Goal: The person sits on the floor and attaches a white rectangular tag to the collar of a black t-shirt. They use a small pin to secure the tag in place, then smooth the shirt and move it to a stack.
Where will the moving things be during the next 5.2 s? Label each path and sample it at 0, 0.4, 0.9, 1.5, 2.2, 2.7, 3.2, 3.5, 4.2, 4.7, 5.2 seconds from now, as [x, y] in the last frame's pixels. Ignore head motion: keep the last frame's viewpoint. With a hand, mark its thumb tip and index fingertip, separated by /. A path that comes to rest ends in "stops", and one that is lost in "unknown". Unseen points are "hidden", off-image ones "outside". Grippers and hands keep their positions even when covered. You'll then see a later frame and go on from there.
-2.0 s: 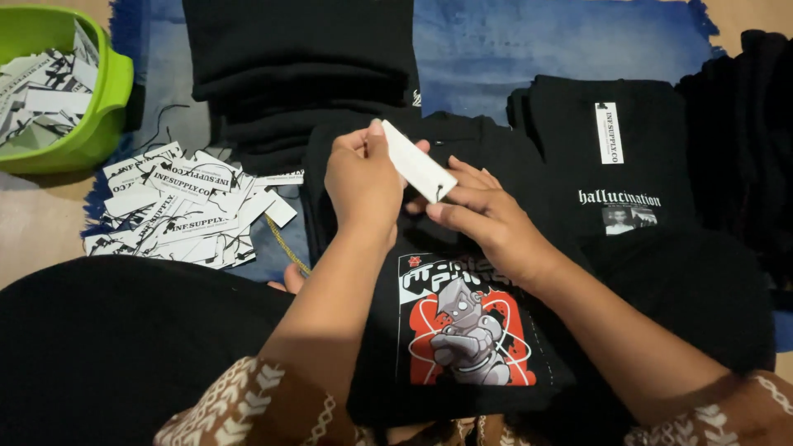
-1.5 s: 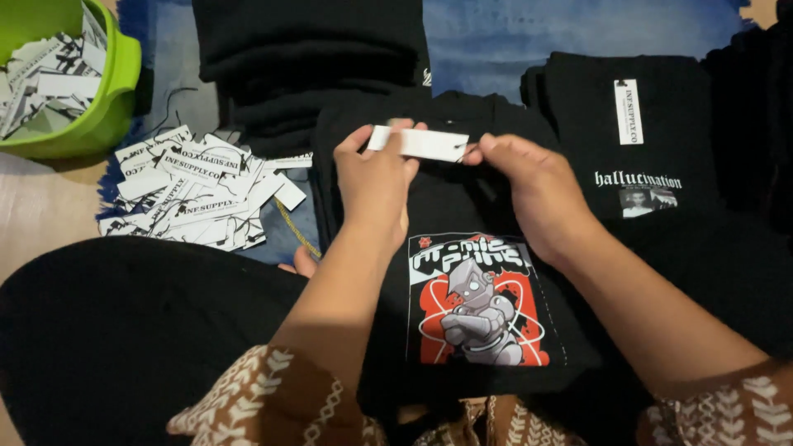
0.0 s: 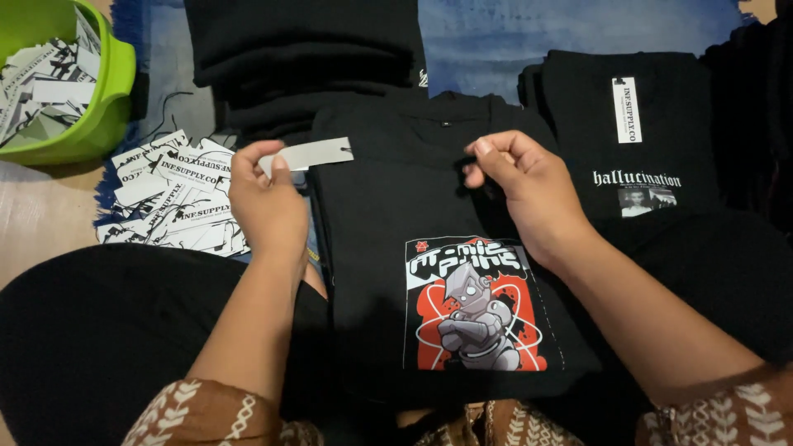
white rectangular hang tag with black string: [310, 154] [323, 164] stops
left hand: [280, 163]/[280, 149] [386, 144]/[393, 90] [482, 145]/[475, 133] [479, 151]/[473, 153] [468, 152]/[466, 153] [430, 125]/[426, 133] [432, 115]/[432, 119] [426, 109]/[425, 118] [444, 130]/[440, 133] [447, 138]/[448, 144] [443, 141]/[443, 145]
right hand: [478, 143]/[469, 147] [468, 149]/[459, 152] [479, 147]/[478, 147] [489, 138]/[488, 144] [492, 135]/[463, 142] [443, 137]/[446, 123] [438, 120]/[438, 117] [448, 124]/[446, 115] [462, 143]/[460, 138] stops

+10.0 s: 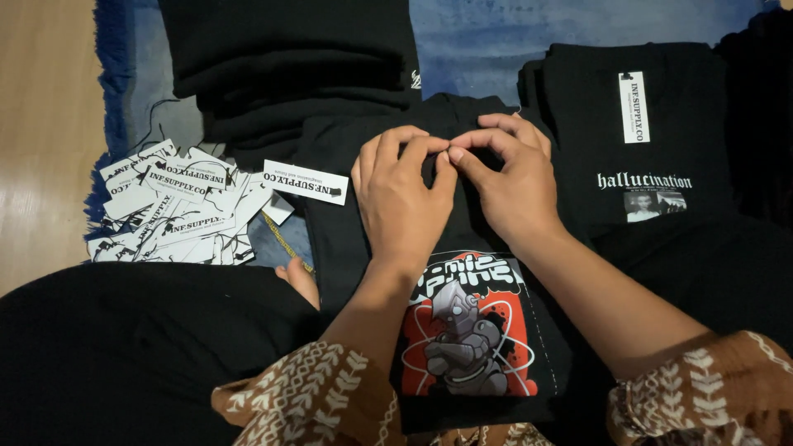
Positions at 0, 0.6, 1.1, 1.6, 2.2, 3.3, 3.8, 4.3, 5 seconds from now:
white rectangular hang tag with black string: [306, 182] [306, 182] [306, 182] [312, 183] [389, 172] [431, 168] [435, 164] [444, 160] [438, 165]
left hand: [443, 157]/[443, 153] [443, 159]/[442, 158] [443, 156]/[441, 158] [438, 153]/[438, 156] [442, 151]/[427, 129] [382, 95]/[383, 91] [415, 151]/[405, 139] [453, 160]/[443, 122] [484, 224]/[433, 131]
right hand: [454, 155]/[457, 147] [456, 155]/[457, 147] [459, 153]/[460, 148] [515, 126]/[516, 126] [595, 142]/[595, 136] [469, 153]/[461, 131] [473, 162]/[449, 137] [475, 156]/[474, 145] [522, 151]/[506, 134]

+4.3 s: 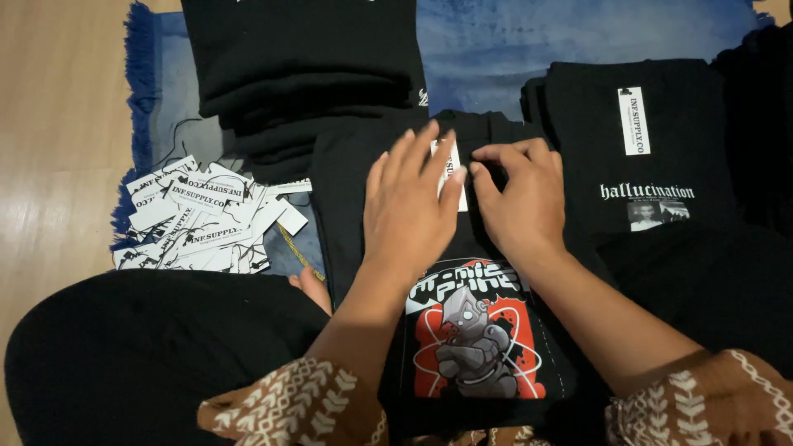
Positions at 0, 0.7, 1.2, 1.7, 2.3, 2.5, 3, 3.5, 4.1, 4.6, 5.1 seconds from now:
white rectangular hang tag with black string: [451, 173] [445, 178] [436, 163] [439, 154] stops
left hand: [460, 173]/[449, 138] [490, 233]/[440, 147] [453, 178]/[443, 154] [447, 176]/[442, 148] [441, 174]/[440, 148] [440, 172]/[440, 148] [435, 168]/[438, 147] [430, 166]/[437, 144] stops
right hand: [480, 169]/[479, 159] [525, 164]/[509, 149] [480, 176]/[480, 170] [485, 184]/[469, 163] [445, 189]/[452, 175] [444, 190]/[467, 177] [439, 166]/[451, 176] [436, 178]/[455, 187] [435, 186]/[451, 184] [432, 199]/[462, 200] [432, 182]/[463, 198]

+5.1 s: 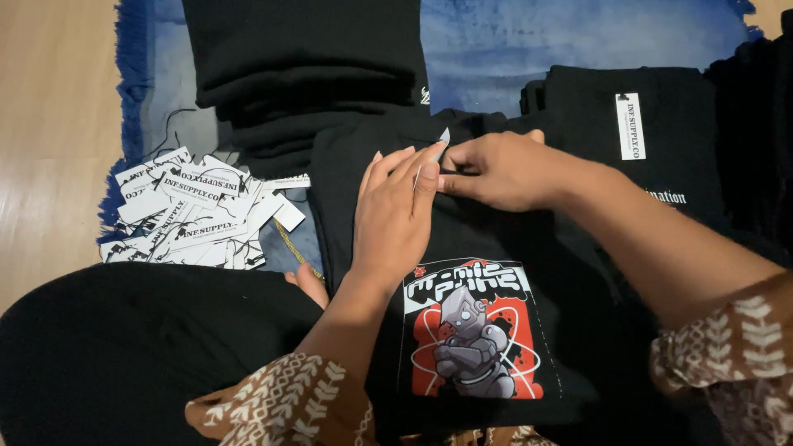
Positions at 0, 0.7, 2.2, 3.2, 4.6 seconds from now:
white rectangular hang tag with black string: [439, 147] [440, 148] [445, 151] [455, 162] [459, 178]
left hand: [433, 162]/[441, 141] [436, 163]/[444, 142] [451, 170]/[446, 146] [447, 168]/[449, 152] [461, 185]/[449, 156]
right hand: [434, 180]/[464, 197] [446, 188]/[467, 144] [474, 193]/[451, 163] [449, 188]/[456, 195] [511, 121]/[519, 118]

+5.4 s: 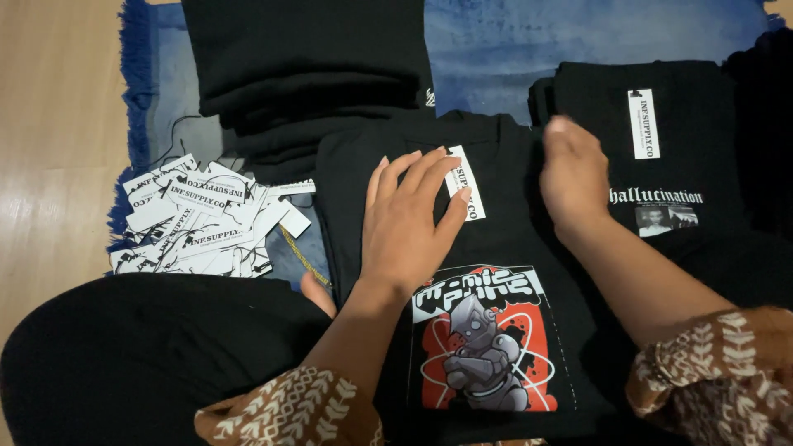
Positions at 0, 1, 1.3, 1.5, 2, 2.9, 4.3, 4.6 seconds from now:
white rectangular hang tag with black string: [466, 183] [466, 183] [466, 183] [466, 183] [466, 183] [466, 183] [451, 153] [452, 154]
left hand: [468, 190]/[455, 162] [464, 191]/[454, 162] [464, 192]/[455, 163] [464, 191]/[455, 162] [465, 190]/[454, 163] [467, 191]/[453, 162] [440, 171]/[449, 152] [440, 174]/[449, 155]
right hand: [561, 125]/[561, 123] [544, 119]/[530, 130] [567, 127]/[577, 123] [552, 115]/[540, 118] [553, 119]/[526, 127] [574, 123]/[582, 136] [495, 194]/[456, 166] [477, 200]/[453, 179]

